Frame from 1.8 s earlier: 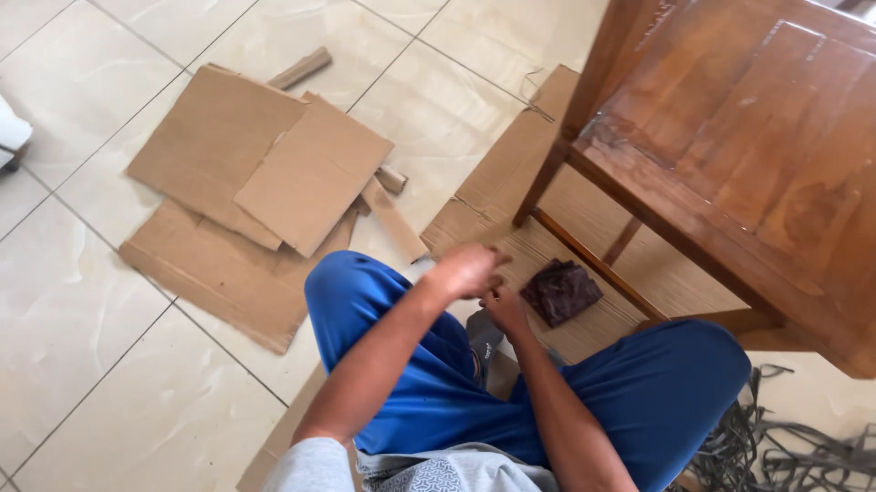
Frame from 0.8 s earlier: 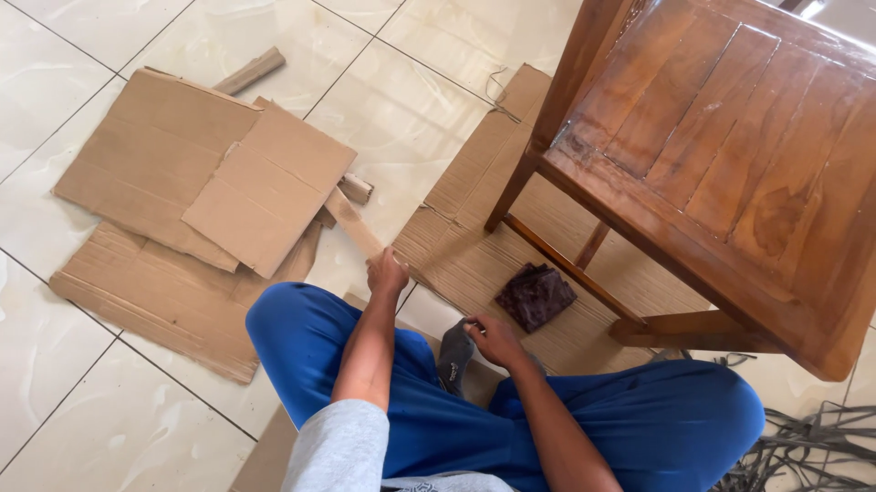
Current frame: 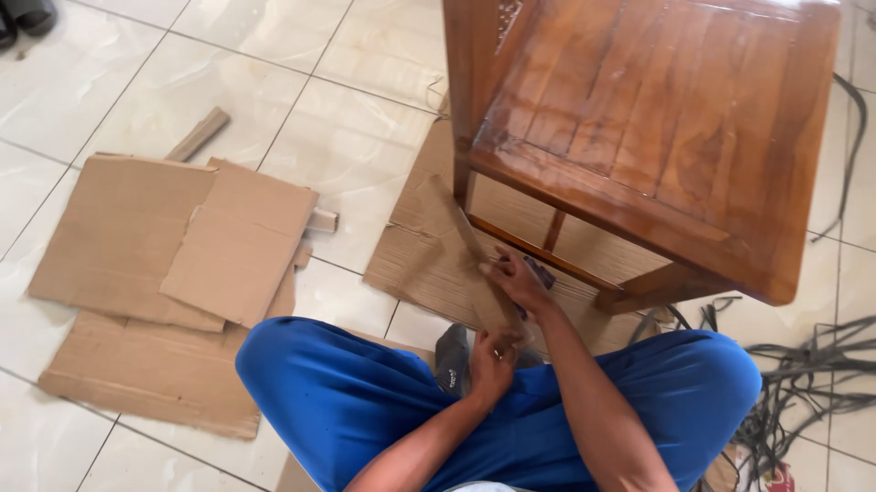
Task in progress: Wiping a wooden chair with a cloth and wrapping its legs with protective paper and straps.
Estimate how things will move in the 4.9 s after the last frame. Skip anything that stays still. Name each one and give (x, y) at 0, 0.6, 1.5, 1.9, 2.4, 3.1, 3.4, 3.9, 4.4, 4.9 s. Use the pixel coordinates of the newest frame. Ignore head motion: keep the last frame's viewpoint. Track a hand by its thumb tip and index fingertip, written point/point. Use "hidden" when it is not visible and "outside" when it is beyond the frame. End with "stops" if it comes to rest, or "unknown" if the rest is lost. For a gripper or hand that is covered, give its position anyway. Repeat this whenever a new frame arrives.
wide folded cardboard sleeve: (472, 256) (562, 280) (636, 341) (600, 330) (470, 300) (489, 293) (572, 294) (699, 330) (703, 297) (710, 291)
narrow printed cardboard strip: hidden hidden hidden hidden (577, 333) (536, 298) (625, 309) stops
left hand: (513, 346)/(520, 337) (558, 323)/(544, 292) (617, 360)/(623, 307) (580, 349)/(595, 302) (442, 327)/(453, 278) (458, 319)/(470, 272) (551, 319)/(563, 286) (672, 336)/(671, 313) (681, 300)/(674, 282) (691, 296)/(694, 269)
right hand: (484, 269)/(495, 248) (570, 316)/(570, 280) (672, 363)/(653, 336) (628, 304)/(602, 315) (559, 310)/(553, 321) (549, 330)/(531, 318) (591, 335)/(580, 287) (668, 354)/(704, 320) (684, 308)/(727, 288) (683, 287)/(739, 276)

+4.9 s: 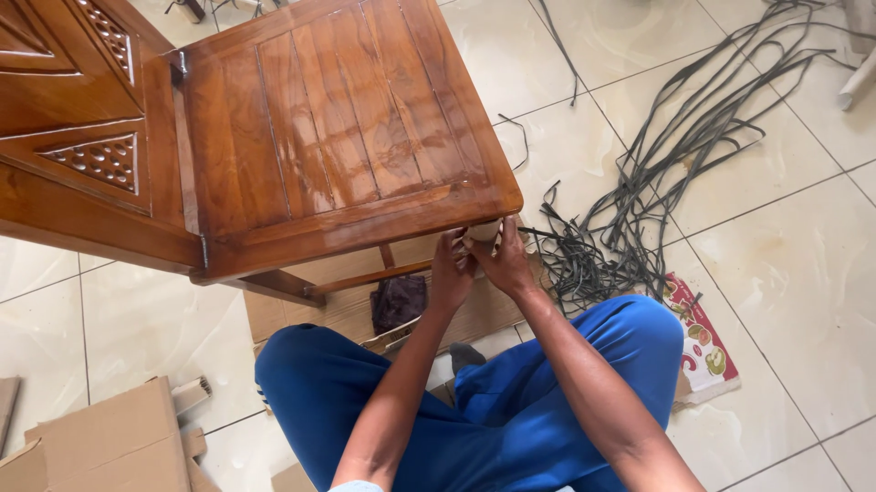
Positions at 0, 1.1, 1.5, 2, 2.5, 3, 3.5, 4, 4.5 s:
wide folded cardboard sleeve: (482, 236) (474, 245) (482, 238) (487, 243) (465, 258) (467, 256) (466, 257) (463, 262) (469, 267)
left hand: (475, 249)/(463, 226) (459, 242)/(447, 210) (489, 243)/(461, 213) (482, 236)/(474, 233) (479, 264)/(454, 232) (492, 264)/(457, 236) (498, 266)/(460, 234) (491, 263)/(455, 236) (488, 263)/(460, 233)
right hand: (468, 245)/(497, 206) (470, 247)/(484, 225) (478, 241)/(484, 232) (479, 241)/(489, 240) (468, 265)/(474, 261) (488, 273)/(479, 249) (493, 263)/(482, 243) (476, 267)/(474, 255) (472, 266)/(482, 247)

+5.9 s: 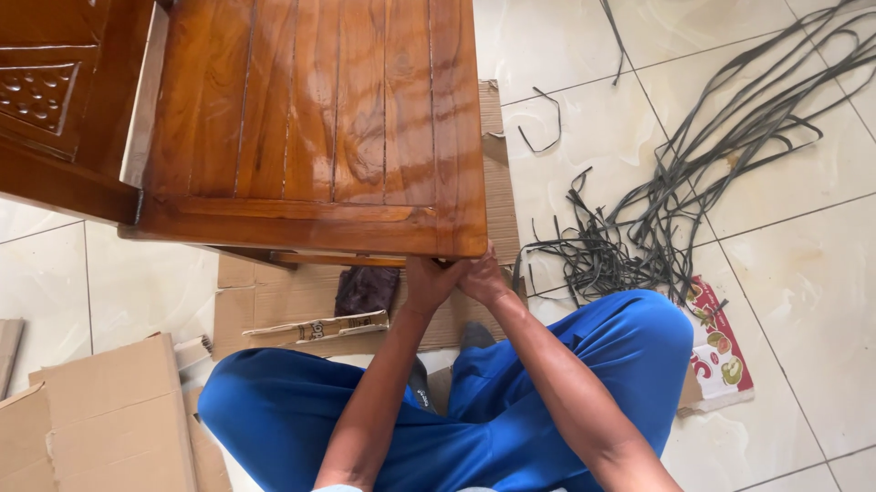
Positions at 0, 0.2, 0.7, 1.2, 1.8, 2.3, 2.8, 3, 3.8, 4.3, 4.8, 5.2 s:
short black strap: hidden hidden hidden hidden hidden (537, 280) (505, 311) (513, 277) (455, 289) (442, 269) hidden hidden
left hand: (470, 261)/(446, 231) (470, 258)/(448, 233) (477, 254)/(444, 230) (471, 273)/(422, 255) (513, 304)/(500, 297) (513, 299)/(507, 293) (498, 283)/(501, 280) (508, 287)/(509, 285) (466, 288)/(451, 275) (432, 278)/(422, 233) (471, 262)/(437, 227) (457, 262)/(436, 234)
right hand: (450, 253)/(456, 241) (454, 254)/(452, 242) (480, 290)/(490, 253) (489, 298)/(496, 274) (554, 289)/(554, 289) (555, 286)/(553, 278) (517, 321)/(521, 330) (526, 285)/(521, 289) (494, 266)/(495, 237) (459, 280)/(459, 252) (466, 257)/(466, 249) (458, 267)/(459, 244)

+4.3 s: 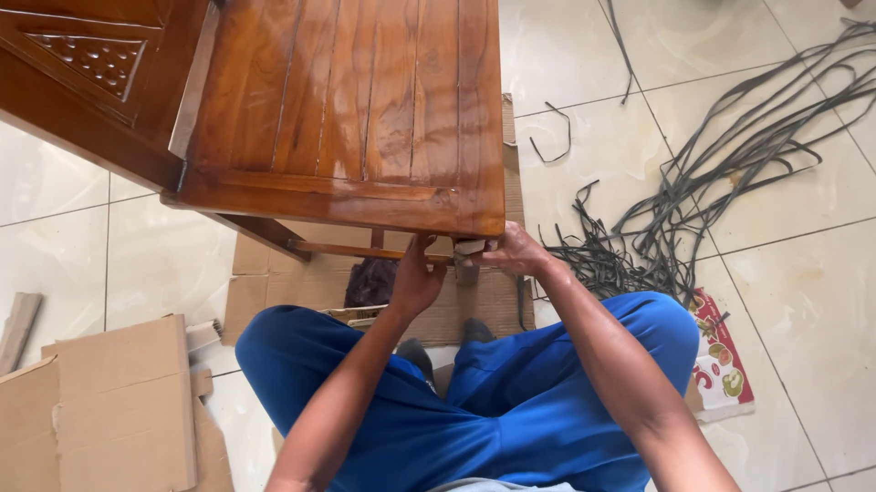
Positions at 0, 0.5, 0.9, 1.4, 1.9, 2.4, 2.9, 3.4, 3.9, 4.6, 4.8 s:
short black strap: (449, 260) hidden hidden hidden hidden (453, 249) (456, 255) (472, 256) (471, 251) (470, 263) (469, 255)
left hand: (439, 267)/(432, 224) (478, 252)/(447, 218) (465, 252)/(447, 224) (461, 251)/(442, 227) (457, 250)/(443, 237) (449, 252)/(447, 252) (456, 265)/(462, 263) (460, 264)/(462, 263) (468, 259)/(468, 264) stops
right hand: (466, 268)/(467, 243) (473, 248)/(474, 240) (465, 256)/(468, 234) (467, 257)/(468, 231) (468, 259)/(466, 231) (463, 255)/(465, 230) (458, 252)/(476, 243) (480, 251)/(481, 247) (478, 251)/(479, 246) (468, 282)/(469, 287) (480, 266)/(481, 273)

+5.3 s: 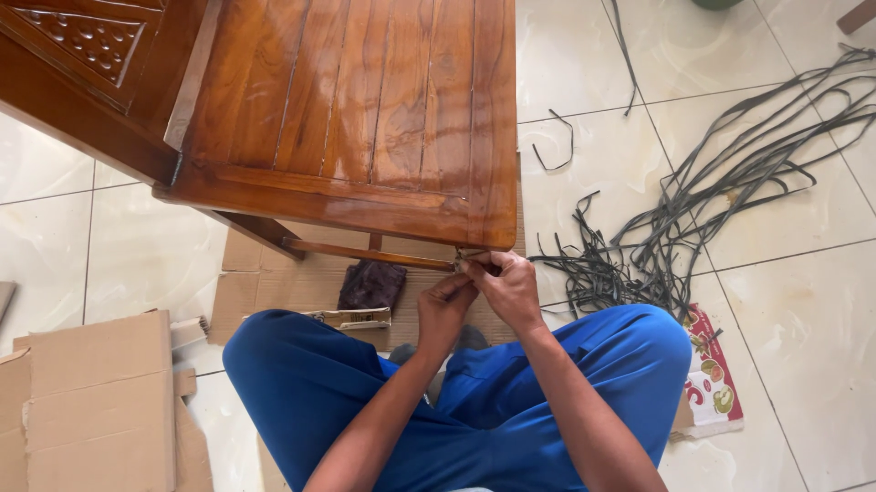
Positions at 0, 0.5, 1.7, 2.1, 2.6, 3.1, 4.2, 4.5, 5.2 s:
left hand: (473, 283)/(478, 285) (476, 277)/(473, 271) (475, 274)/(477, 280) (479, 276)/(478, 284) (486, 272)/(480, 285) (471, 264)/(468, 274) (476, 275)/(474, 268) (477, 274)/(474, 276) (469, 277)/(467, 284)
right hand: (464, 266)/(467, 267) (476, 274)/(476, 272) (499, 279)/(483, 270) (500, 281)/(488, 275) (480, 273)/(483, 272) (490, 269)/(487, 267) (488, 272)/(485, 270) (488, 277)/(488, 274) (494, 254)/(506, 264)

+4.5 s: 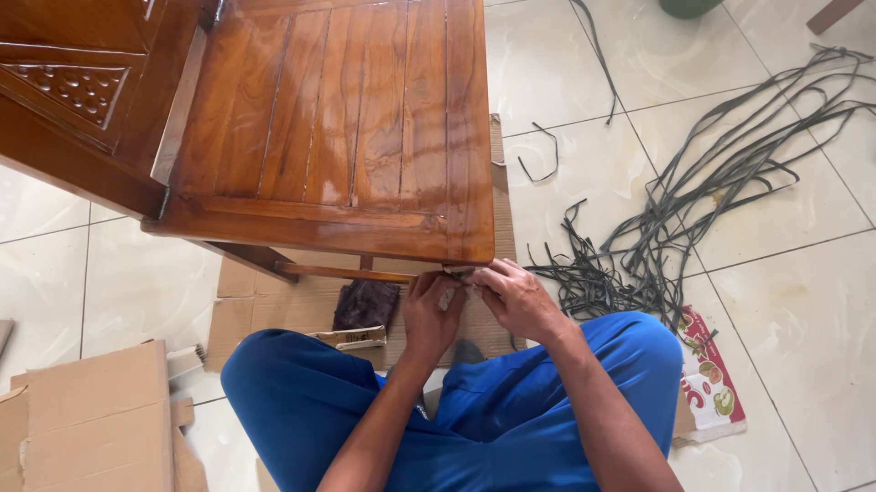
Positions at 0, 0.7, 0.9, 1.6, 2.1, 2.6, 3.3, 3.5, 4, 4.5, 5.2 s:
short black strap: (458, 275) (463, 274) (465, 275) (469, 278) (464, 276) (463, 277) (467, 276) (468, 275) (479, 269) (468, 275) (464, 273)
left hand: (465, 286)/(462, 288) (456, 289)/(456, 296) (458, 295)/(461, 298) (463, 293)/(466, 295) (464, 288)/(465, 299) (444, 273)/(456, 277) (462, 270)/(464, 280) (461, 271)/(463, 281) (464, 270)/(461, 281) (461, 272)/(462, 284) (459, 278)/(462, 281)
right hand: (475, 288)/(474, 285) (480, 265)/(493, 274) (476, 262)/(492, 272) (478, 283)/(475, 276) (469, 284)/(465, 277) (471, 281)/(469, 277) (472, 282)/(467, 280) (473, 283)/(470, 280) (474, 279)/(482, 277) (473, 281)/(473, 274) (470, 281)/(469, 277)

